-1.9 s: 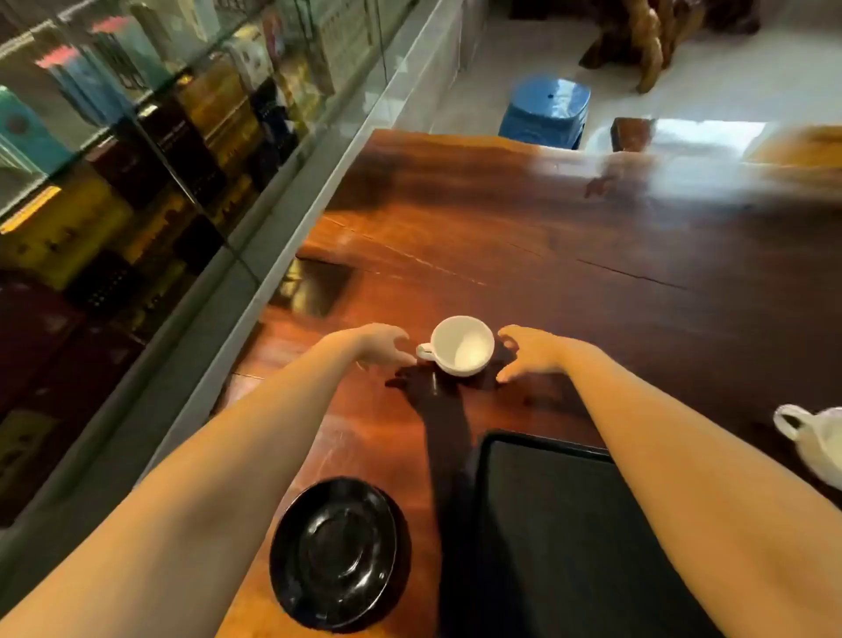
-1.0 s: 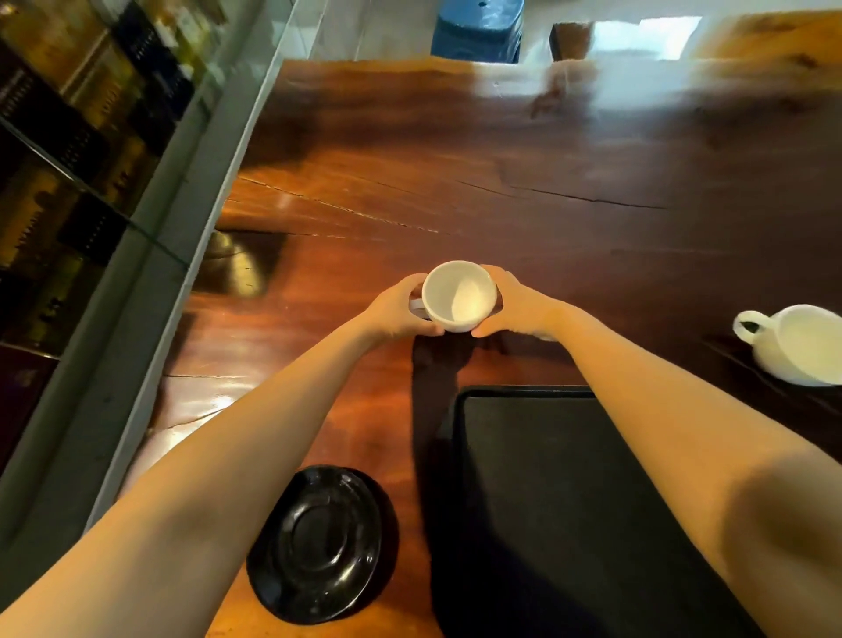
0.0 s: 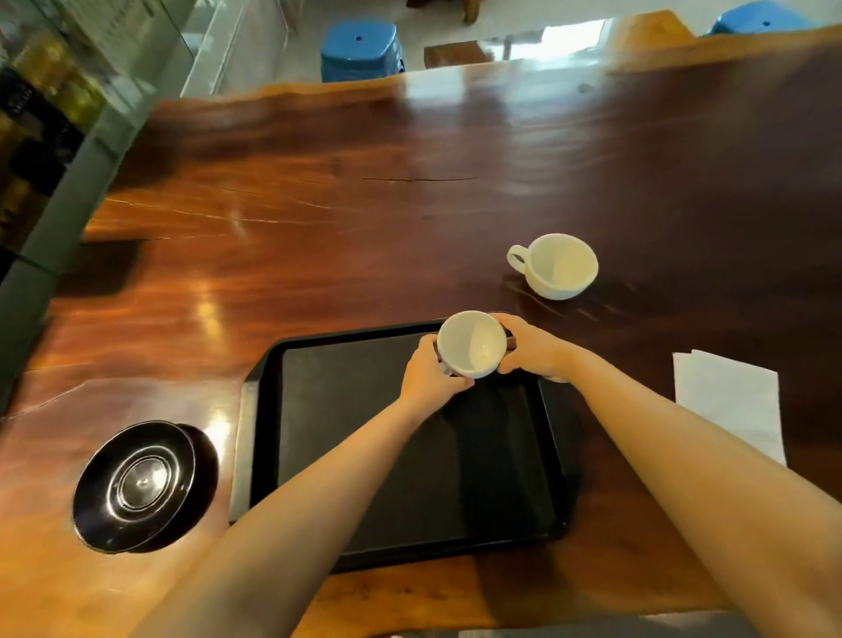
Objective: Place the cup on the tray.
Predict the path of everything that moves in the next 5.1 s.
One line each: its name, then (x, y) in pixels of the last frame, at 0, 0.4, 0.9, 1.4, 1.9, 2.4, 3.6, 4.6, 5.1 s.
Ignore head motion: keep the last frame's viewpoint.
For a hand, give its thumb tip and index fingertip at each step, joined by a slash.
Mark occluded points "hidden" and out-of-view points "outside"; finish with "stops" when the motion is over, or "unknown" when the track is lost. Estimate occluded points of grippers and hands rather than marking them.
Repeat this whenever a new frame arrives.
large cream cup: (560, 266) (560, 266) (560, 266) (560, 266) (554, 270) (555, 263) (421, 227) (332, 366) (327, 367)
left hand: (474, 378)/(445, 338) (468, 382)/(437, 333) (423, 305)/(412, 315) (493, 270)/(480, 276) (517, 280)/(527, 250) (524, 282)/(540, 253) (394, 277)/(398, 225) (324, 410)/(304, 362) (249, 414)/(244, 381)
right hand: (497, 373)/(478, 322) (503, 370)/(484, 318) (571, 340)/(559, 311) (605, 314)/(603, 289) (563, 303)/(570, 259) (567, 296)/(566, 250) (461, 269)/(439, 205) (372, 385)/(348, 340) (355, 342)/(357, 305)

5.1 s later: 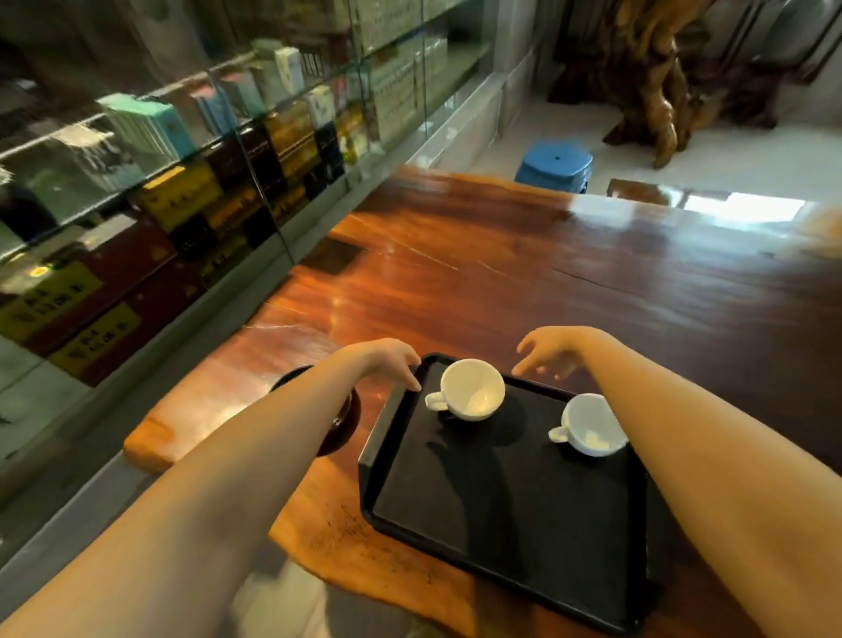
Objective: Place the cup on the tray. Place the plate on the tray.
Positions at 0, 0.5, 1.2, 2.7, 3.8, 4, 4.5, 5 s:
black saucer: (329, 414) (329, 414) (309, 404) (539, 370) (571, 519) (570, 518) (577, 516) (577, 516)
left hand: (421, 388)/(418, 366) (302, 359)/(301, 347) (273, 401)/(266, 402) (487, 350)/(507, 333) (526, 490)/(538, 475) (525, 490)/(537, 474) (589, 476)/(595, 462) (780, 557)/(781, 545)
right hand: (513, 373)/(517, 350) (396, 338)/(403, 331) (331, 384)/(340, 375) (595, 383)/(585, 362) (633, 548)/(632, 524) (609, 547)/(627, 524) (674, 549)/(669, 516) outside

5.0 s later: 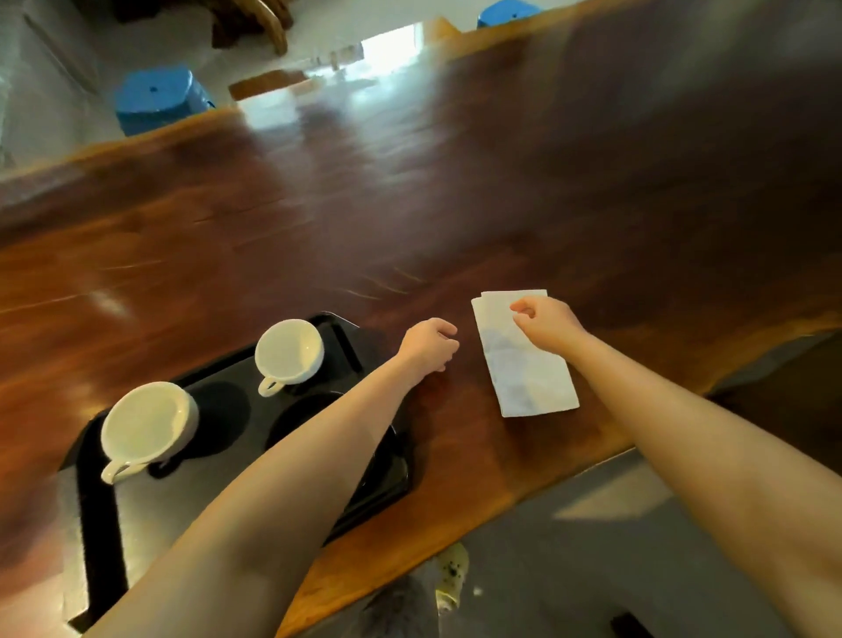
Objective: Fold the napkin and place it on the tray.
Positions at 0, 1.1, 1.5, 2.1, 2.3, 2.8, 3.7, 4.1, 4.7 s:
white napkin: (524, 355) (524, 358) (527, 352) (527, 352) (527, 352) (527, 352) (524, 326) (518, 326) (512, 326)
left hand: (454, 340)/(454, 330) (461, 300)/(464, 297) (525, 381)/(497, 352) (532, 399)/(500, 369) (546, 398)/(505, 356) (520, 408)/(514, 353) (505, 337)/(508, 323) (496, 313)/(480, 314) (500, 318)/(486, 294)
right hand: (518, 310)/(512, 303) (482, 300)/(480, 300) (511, 342)/(491, 317) (497, 344)/(475, 316) (503, 326)/(481, 307) (557, 417)/(530, 356) (545, 331)/(535, 322) (538, 315)/(546, 301) (507, 331)/(507, 294)

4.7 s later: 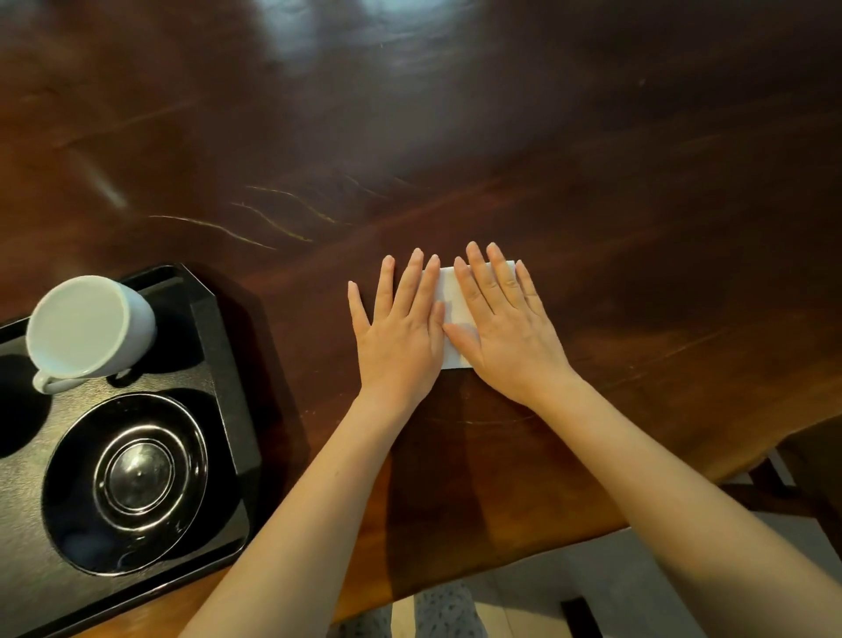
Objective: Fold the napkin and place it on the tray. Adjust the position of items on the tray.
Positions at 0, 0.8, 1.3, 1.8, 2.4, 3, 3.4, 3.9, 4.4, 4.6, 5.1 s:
black saucer: (126, 483) (126, 483) (126, 483) (126, 483) (126, 483) (126, 483) (126, 483) (126, 483) (126, 483) (126, 483) (143, 471)
white napkin: (458, 314) (469, 332) (498, 301) (496, 301) (299, 277) outside outside outside outside outside outside
left hand: (438, 300)/(428, 255) (479, 285)/(454, 256) (496, 250)/(474, 260) (449, 244)/(449, 275) (208, 234)/(242, 261) outside outside outside outside outside (51, 566)/(61, 504)
right hand: (448, 320)/(462, 258) (484, 353)/(472, 260) (528, 257)/(560, 261) (545, 244)/(535, 275) (312, 193)/(351, 233) outside outside/(0, 497) outside/(15, 505) outside/(4, 519) outside (170, 469)/(196, 414)

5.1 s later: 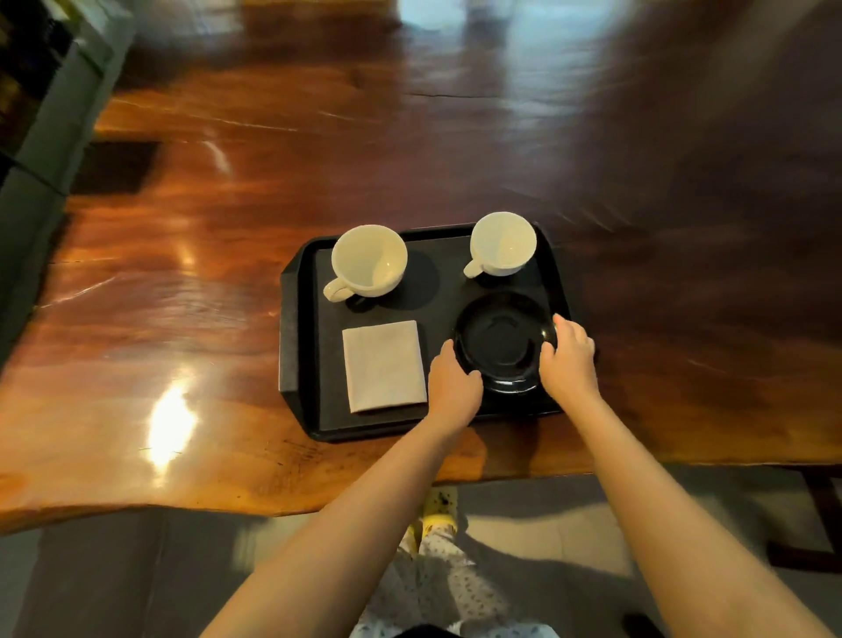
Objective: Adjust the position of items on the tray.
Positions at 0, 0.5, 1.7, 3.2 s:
small white cup: (503, 243) (503, 243) (490, 251) (485, 248)
black saucer: (505, 342) (495, 344) (488, 355) (488, 355)
left hand: (476, 374)/(465, 344) (460, 372)/(442, 333) (446, 261)/(458, 236) (337, 338)/(314, 296)
right hand: (551, 339)/(559, 313) (541, 354)/(552, 326) (490, 281)/(513, 247) (457, 331)/(495, 276)

